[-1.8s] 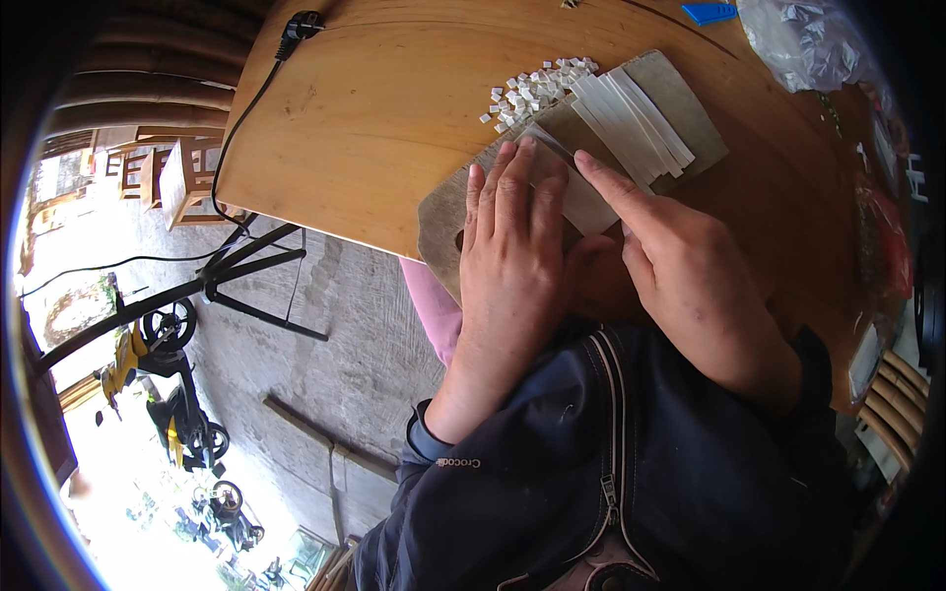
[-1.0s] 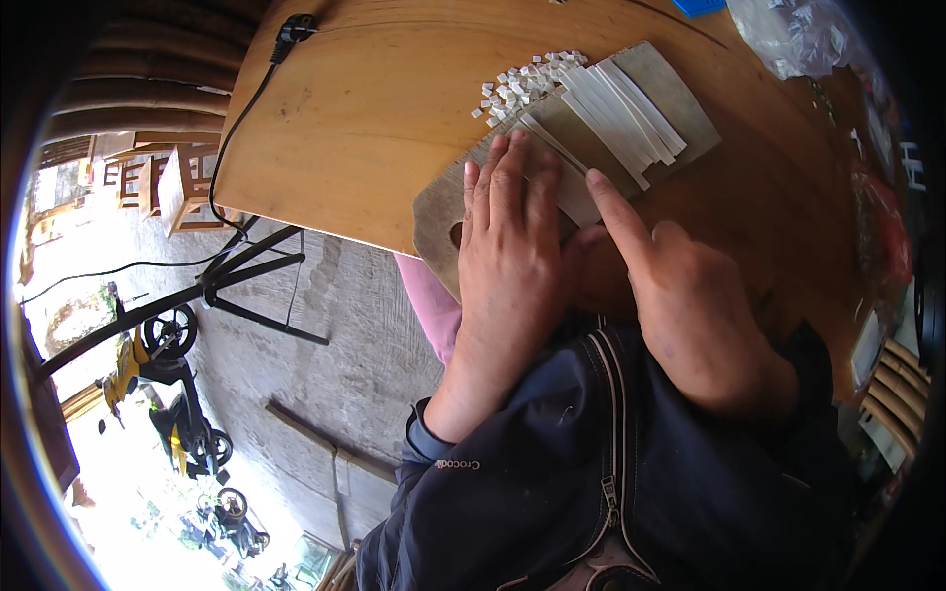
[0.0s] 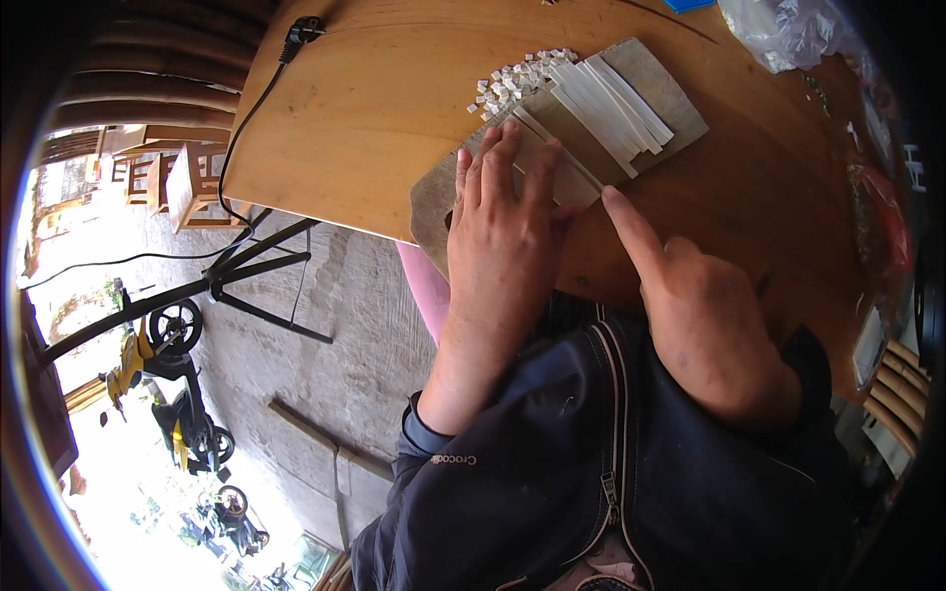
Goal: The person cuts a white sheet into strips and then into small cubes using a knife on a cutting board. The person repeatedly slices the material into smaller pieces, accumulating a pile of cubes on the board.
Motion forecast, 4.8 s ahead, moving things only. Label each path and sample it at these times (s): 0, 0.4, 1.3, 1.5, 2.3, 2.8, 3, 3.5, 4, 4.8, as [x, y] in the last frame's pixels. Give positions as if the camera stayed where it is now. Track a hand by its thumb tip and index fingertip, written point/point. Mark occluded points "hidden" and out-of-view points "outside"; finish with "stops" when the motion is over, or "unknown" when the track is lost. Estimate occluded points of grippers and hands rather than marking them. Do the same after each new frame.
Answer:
blue-handled knife: [612, 198] [629, 217] [660, 228] [647, 228] [587, 177] [561, 148] [560, 150] [593, 172] [622, 199] [693, 234]
thin white strip: [559, 149] [559, 149] [559, 149] [559, 147] [587, 128] hidden hidden hidden hidden hidden
right hand: [662, 281]/[610, 197] [671, 302]/[633, 213] [692, 268]/[650, 194] [682, 268]/[634, 199] [638, 228]/[577, 156] [619, 219]/[564, 146] [617, 223]/[562, 147] [653, 247]/[592, 171] [672, 278]/[624, 200] [733, 274]/[693, 201]

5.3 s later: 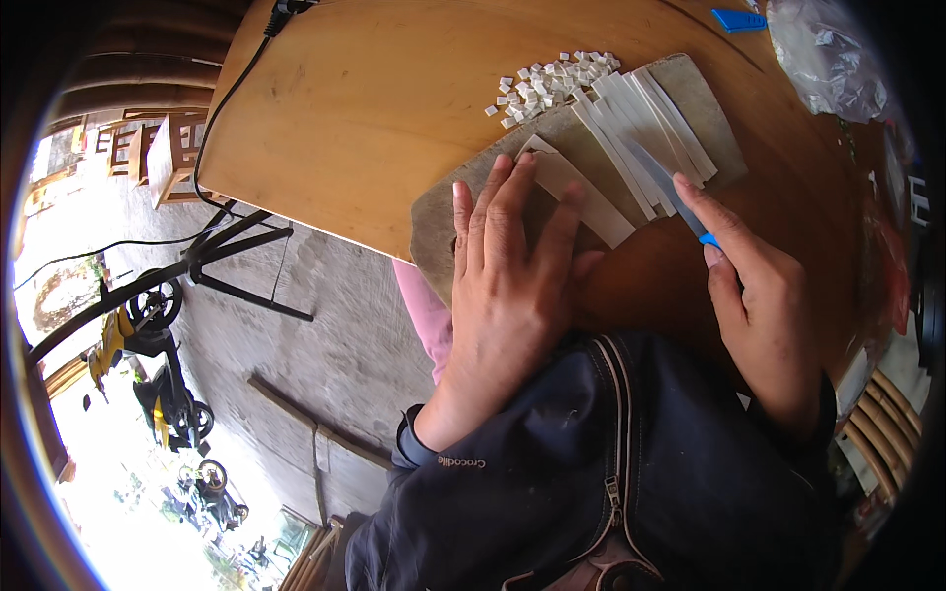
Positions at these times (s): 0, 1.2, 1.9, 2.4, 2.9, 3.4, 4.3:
blue-handled knife: [690, 219] [641, 196] [620, 207] [600, 193] [626, 226] [634, 232] [679, 261]
left hand: [586, 256]/[571, 188] [589, 260]/[577, 187] [581, 255]/[582, 186] [580, 274]/[579, 199] [575, 271]/[577, 200] [579, 283]/[593, 218] [583, 281]/[591, 213]
right hand: [719, 258]/[682, 187] [682, 233]/[630, 163] [669, 259]/[615, 192] [645, 276]/[595, 194] [660, 312]/[628, 226] [665, 317]/[637, 237] [704, 306]/[681, 229]

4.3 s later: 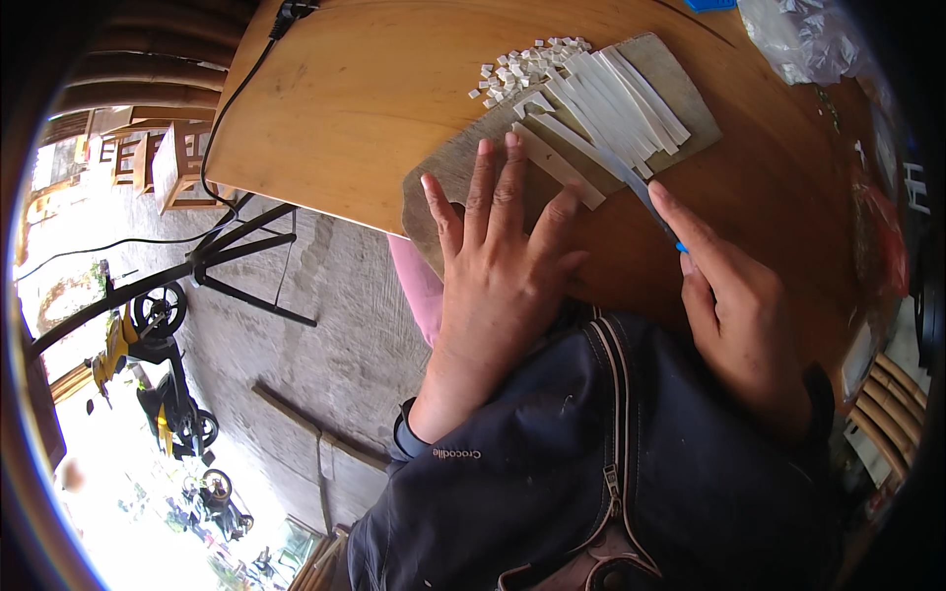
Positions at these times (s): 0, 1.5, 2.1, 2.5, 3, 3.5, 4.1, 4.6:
blue-handled knife: [662, 225] [604, 197] [613, 216] [631, 234] [668, 256] [642, 222] [638, 226] [640, 218]
left hand: [573, 257]/[574, 187] [557, 276]/[572, 193] [559, 269]/[585, 208] [557, 266]/[583, 207] [557, 263]/[579, 207] [557, 267]/[585, 207] [563, 268]/[588, 210] [566, 266]/[587, 206]
right hand: [694, 272]/[659, 189] [647, 282]/[606, 192] [655, 301]/[615, 217] [672, 315]/[637, 231] [705, 315]/[677, 240] [701, 274]/[644, 214] [717, 293]/[647, 219] [708, 303]/[642, 214]

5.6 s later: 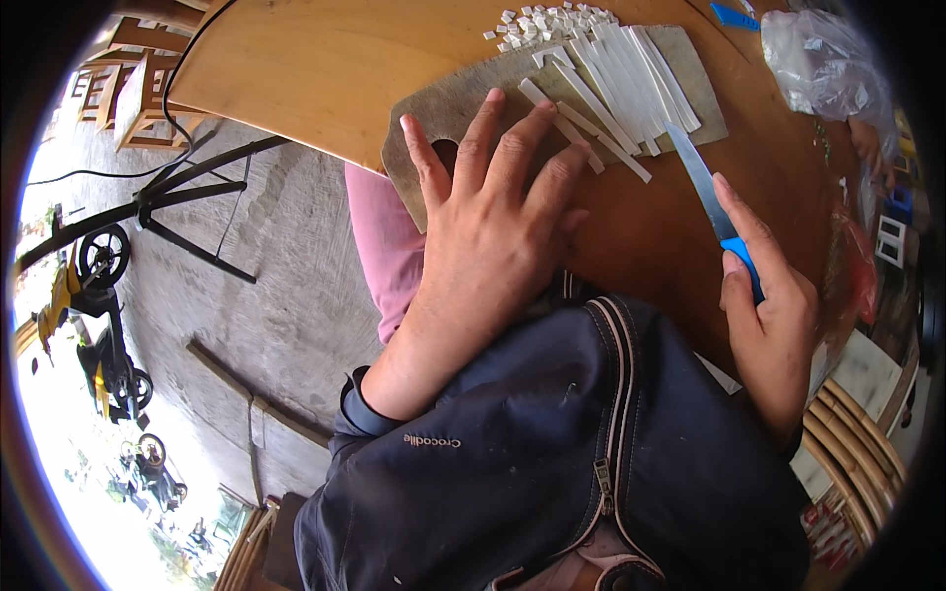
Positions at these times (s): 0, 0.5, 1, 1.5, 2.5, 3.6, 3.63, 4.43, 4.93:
blue-handled knife: [717, 216] [668, 129] [596, 141] [651, 100] [611, 159] [606, 160] [610, 161] [606, 171] [616, 161]
white sheet: [565, 126] [554, 118] [527, 158] [515, 143] [526, 153] [507, 159] [504, 162] stops
thin white strip: [606, 142] [606, 142] [613, 129] [619, 116] [619, 106] stops
left hand: [562, 210]/[588, 154] [565, 195]/[559, 157] [540, 162]/[516, 141] [548, 191]/[522, 148] [559, 217]/[541, 134] [565, 221]/[529, 138] [566, 221]/[529, 138] [565, 229]/[527, 140] [566, 220]/[533, 135]
right hand: [740, 260]/[724, 180] [683, 158]/[659, 79] [601, 173]/[621, 145] [637, 116]/[640, 91] [659, 213]/[616, 150] [649, 203]/[609, 151] [651, 201]/[612, 148] [642, 212]/[605, 152] [652, 194]/[614, 146]

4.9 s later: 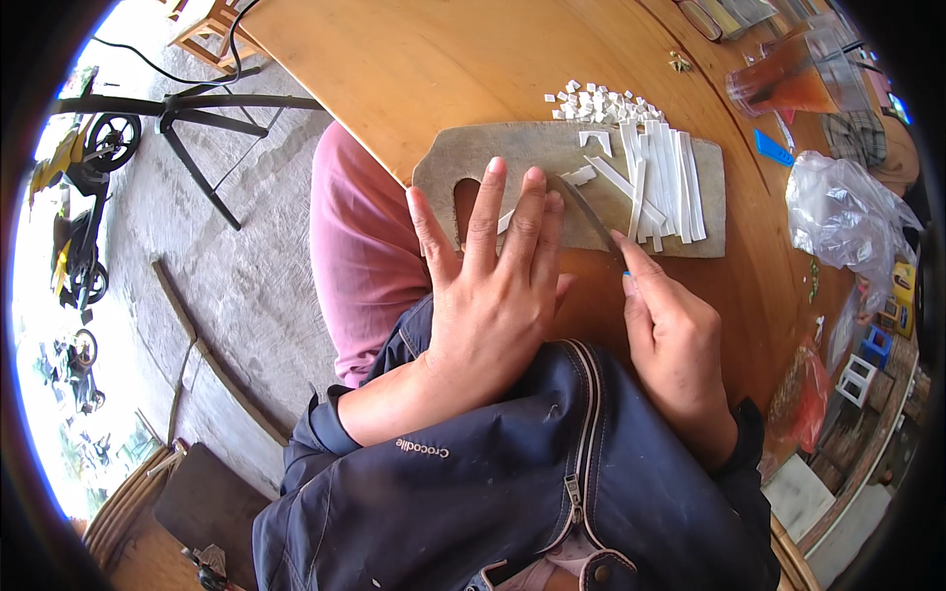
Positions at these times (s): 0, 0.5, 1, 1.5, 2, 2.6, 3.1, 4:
blue-handled knife: [615, 250] [619, 250] [605, 257] [601, 255] [605, 249] [597, 257] [617, 253] [609, 249]
white sheet: [510, 219] [520, 210] [545, 202] [549, 201] [532, 203] [529, 208] [520, 214] [540, 203]
left hand: [552, 286]/[551, 202] [521, 227]/[512, 206] [537, 222]/[534, 203] [538, 222]/[535, 202] [541, 259]/[533, 204] [536, 257]/[532, 207] [526, 263]/[525, 224] [530, 222]/[526, 209]
right hand: [636, 288]/[619, 236] [634, 287]/[622, 231] [618, 295]/[609, 234] [616, 301]/[603, 235] [627, 292]/[611, 233] [619, 300]/[598, 241] [631, 289]/[617, 232] [620, 291]/[615, 226]

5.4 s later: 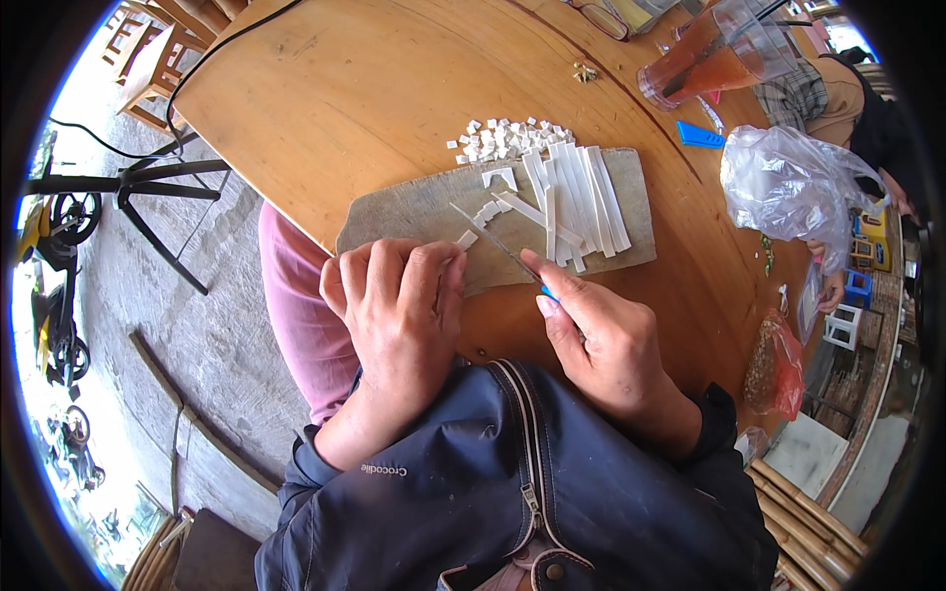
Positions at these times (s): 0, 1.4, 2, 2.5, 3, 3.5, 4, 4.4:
blue-handled knife: [532, 275] [564, 234] [566, 230] [567, 231] [564, 230] [559, 241] [543, 224] [569, 223]
left hand: [455, 265]/[448, 253] [153, 273]/[103, 211] unknown
right hand: [546, 304]/[531, 249] [564, 261]/[554, 213] [570, 259]/[561, 212] [570, 261]/[560, 213] [554, 248]/[553, 208] [545, 252]/[557, 228] [538, 239]/[553, 255] [569, 246]/[564, 217]

